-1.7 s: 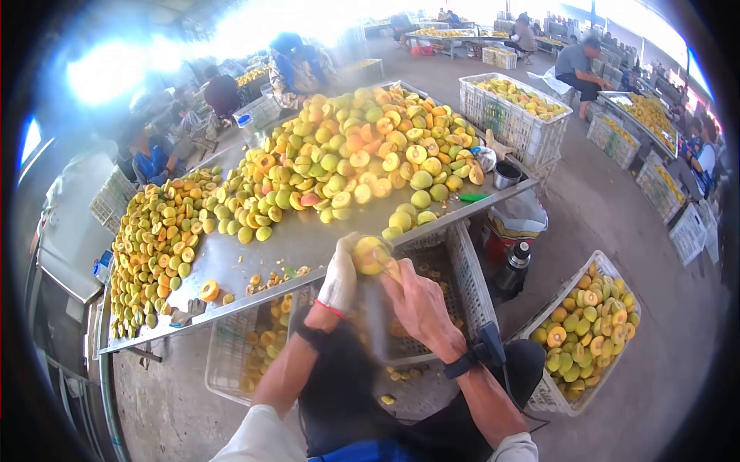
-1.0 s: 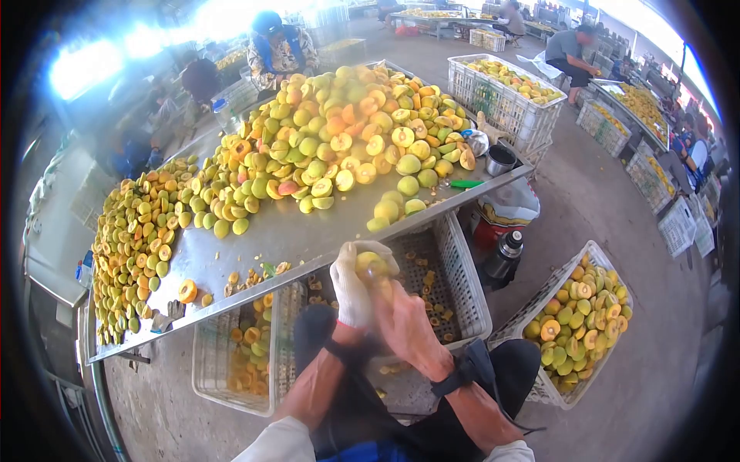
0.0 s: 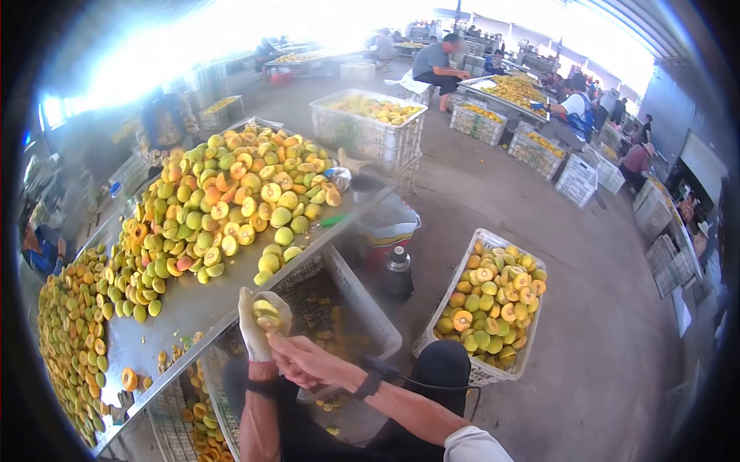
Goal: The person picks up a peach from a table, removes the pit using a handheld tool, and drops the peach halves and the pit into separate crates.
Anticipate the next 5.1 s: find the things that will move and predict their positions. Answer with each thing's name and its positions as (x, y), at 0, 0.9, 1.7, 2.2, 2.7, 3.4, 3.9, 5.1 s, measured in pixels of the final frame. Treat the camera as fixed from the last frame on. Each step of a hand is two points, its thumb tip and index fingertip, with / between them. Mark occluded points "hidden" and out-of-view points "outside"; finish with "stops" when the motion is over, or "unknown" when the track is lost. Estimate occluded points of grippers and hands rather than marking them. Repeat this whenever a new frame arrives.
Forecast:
wooden-handled pitting tool: (274, 333) (292, 322) (302, 307) (293, 310) (299, 298) (275, 324) (277, 333) (273, 347)
yellow-green peach half: (215, 269) (215, 269) (212, 258) (230, 268) (273, 313) (254, 317) (250, 322) (258, 335)
left hand: (241, 289)/(273, 305) (160, 367)/(154, 362) (218, 264)/(209, 265) (229, 273)/(221, 262) (265, 311)/(269, 295) (232, 306)/(257, 301) (229, 308)/(257, 304) (238, 311)/(272, 322)
right hand: (273, 339)/(288, 366) (292, 335)/(305, 332) (298, 316)/(311, 317) (292, 320)/(304, 319) (286, 307)/(284, 305) (273, 332)/(286, 327) (270, 343)/(283, 337) (272, 357)/(287, 373)

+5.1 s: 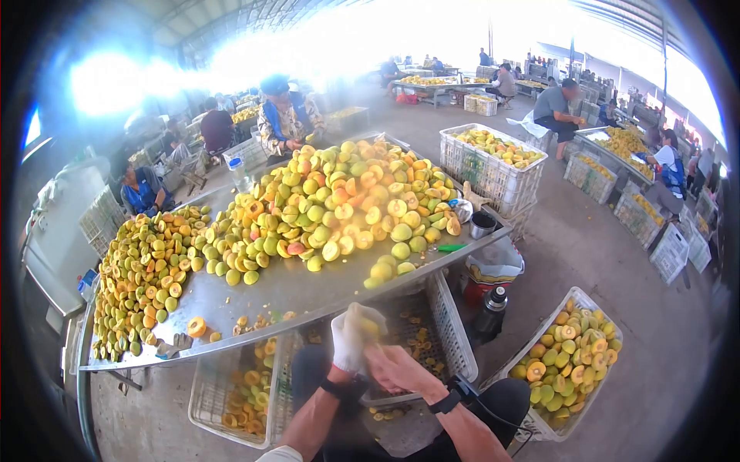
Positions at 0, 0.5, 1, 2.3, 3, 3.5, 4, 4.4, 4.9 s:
wooden-handled pitting tool: (372, 344) (369, 337) (414, 326) (433, 304) (405, 318) stops
yellow-green peach half: (367, 329) (366, 321) (244, 336) hidden hidden hidden hidden hidden hidden
yellow peach half: (346, 245) (346, 245) (346, 245) (356, 250) (380, 298) (386, 301) stops
left hand: (354, 304)/(380, 322) (344, 299)/(370, 310) (240, 322)/(250, 321) (363, 256)/(354, 246) (366, 281)/(391, 282) (369, 282)/(398, 284) (371, 286)/(400, 290) (364, 283)/(394, 288) (365, 284)/(395, 289)
right hand: (369, 352)/(375, 370) (365, 347)/(368, 345) (406, 337)/(423, 339) (431, 317)/(431, 309) (400, 329)/(407, 328) (396, 325)/(407, 327) stops

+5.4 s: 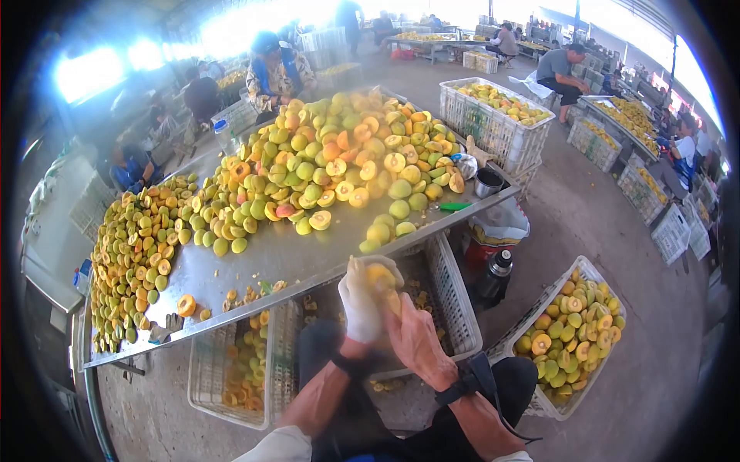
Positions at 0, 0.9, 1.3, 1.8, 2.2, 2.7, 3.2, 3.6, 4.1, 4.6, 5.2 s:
wooden-handled pitting tool: (392, 299) (414, 285) (433, 276) (413, 288) (423, 279) (412, 280) (408, 278) (403, 279) (386, 291) stops
yellow peach half: (378, 277) (393, 297) (383, 284) (383, 279) (383, 275) (304, 256) (293, 264) (290, 253) stops
orange peach half: hidden hidden hidden hidden hidden hidden hidden (269, 208) (279, 227) (339, 269) (365, 273)
left hand: (353, 258)/(388, 265) (384, 259)/(409, 268) (353, 248)/(397, 265) (362, 252)/(392, 255) (360, 254)/(390, 255) (303, 236)/(311, 244) (296, 247)/(292, 246) (274, 210)/(269, 203) (282, 228)/(274, 217) (344, 275)/(349, 246) (341, 258)/(368, 258)
right hand: (381, 311)/(395, 310) (403, 297)/(408, 275) (427, 286)/(432, 285) (406, 299)/(414, 297) (415, 288)/(420, 287) (406, 288)/(412, 287) (400, 287)/(407, 287) (395, 287)/(403, 285) (381, 304)/(389, 297) (373, 312)/(381, 304) (368, 302)/(381, 303)

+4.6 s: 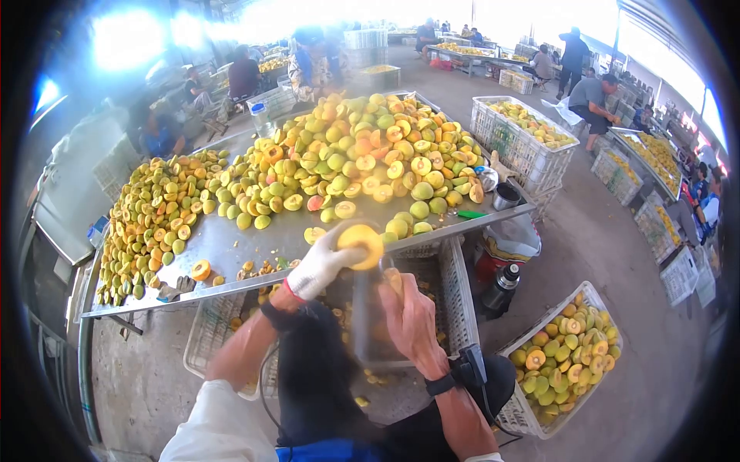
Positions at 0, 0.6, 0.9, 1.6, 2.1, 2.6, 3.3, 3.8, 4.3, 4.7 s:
wooden-handled pitting tool: (392, 278) (393, 279) (391, 283) (391, 287) (384, 305) (403, 296) (407, 279) (405, 277) (409, 273) (432, 268)
orange peach half: (360, 246) (382, 256) (378, 258) (382, 264) (386, 285) (280, 265) hidden hidden hidden hidden
yellow peach half: (345, 209) (345, 209) (345, 209) (345, 209) (345, 209) (345, 209) (346, 208) (355, 217) (383, 274) (407, 265)
left hand: (364, 251)/(371, 228) (362, 239)/(386, 243) (361, 241)/(383, 242) (366, 250)/(389, 250) (381, 256)/(399, 282) (280, 253)/(282, 256) (340, 205)/(338, 201) (357, 222)/(353, 208) (391, 288)/(397, 255) (397, 273)/(405, 253)
right hand: (384, 289)/(392, 284) (380, 284)/(391, 287) (378, 285)/(390, 286) (382, 292)/(388, 290) (386, 305)/(392, 329) (400, 301)/(395, 326) (403, 284)/(398, 306) (399, 284)/(396, 298) (399, 279)/(406, 270) (418, 270)/(410, 273)

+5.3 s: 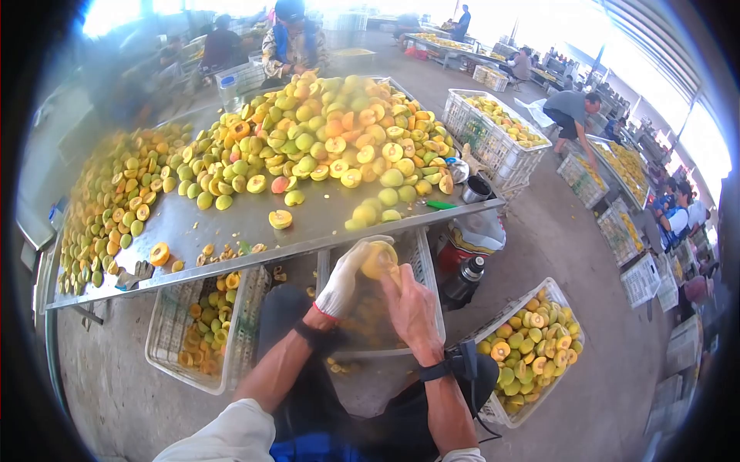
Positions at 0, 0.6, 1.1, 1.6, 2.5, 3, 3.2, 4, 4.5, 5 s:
wooden-handled pitting tool: (393, 273) (386, 295) (373, 297) (367, 295) (373, 291) (362, 305) (337, 323) (363, 305) (396, 269) (388, 272)
yellow peach half: (377, 259) (419, 285) (414, 293) (400, 282) (387, 259) (246, 293) hidden hidden hidden hidden
yellow-green peach half: hidden hidden hidden hidden (363, 226) (363, 226) (363, 226) (355, 221) (372, 255) (368, 278)
left hand: (364, 242)/(387, 242) (384, 248)/(395, 268) (377, 253)/(388, 268) (359, 252)/(374, 266) (349, 230)/(379, 244) (229, 258)/(223, 253) (267, 241)/(267, 235) (360, 222)/(351, 219) (356, 271)/(365, 233) (364, 256)/(368, 276)
right hand: (385, 277)/(398, 278) (383, 303)/(382, 300) (369, 305)/(366, 303) (364, 308)/(361, 309) (373, 297)/(366, 306) (361, 311)/(361, 326) (339, 336)/(343, 341) (362, 315)/(363, 320) (385, 273)/(377, 275) (380, 281)/(386, 262)

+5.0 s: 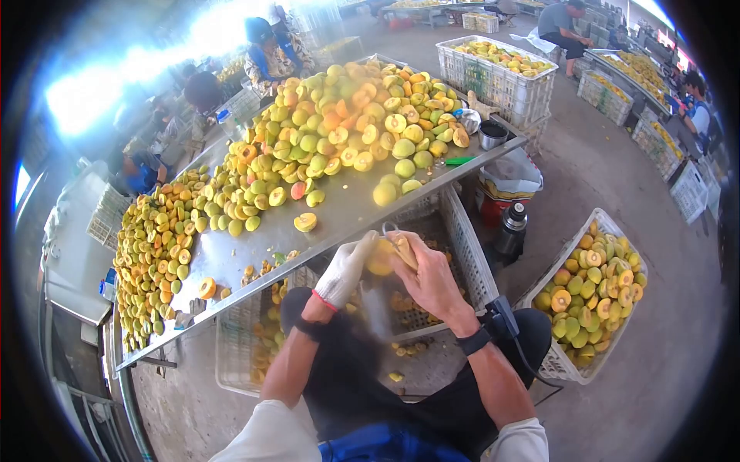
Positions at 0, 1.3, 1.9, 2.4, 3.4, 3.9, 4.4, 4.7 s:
wooden-handled pitting tool: (400, 245) (384, 269) (374, 273) (396, 252) (489, 255) (465, 285) (396, 241) (398, 239)
yellow-green peach half: (380, 256) (365, 253) (369, 254) hidden hidden hidden hidden hidden
yellow-green peach half: (385, 194) (385, 194) (385, 194) (385, 194) (390, 188) (374, 185) (365, 215) (380, 223)
left hand: (372, 235)/(387, 254) (344, 232)/(380, 242) (349, 226)/(386, 246) (244, 259)/(243, 262) (393, 196)/(381, 188) (373, 183)/(378, 184) (347, 196)/(375, 199) (361, 198)/(394, 203)
right hand: (393, 257)/(395, 235) (383, 280)/(390, 275) (376, 273)/(388, 304) (400, 253)/(395, 287) (518, 240)/(453, 242) (505, 288)/(432, 285) (392, 255)/(405, 249) (392, 252)/(403, 247)

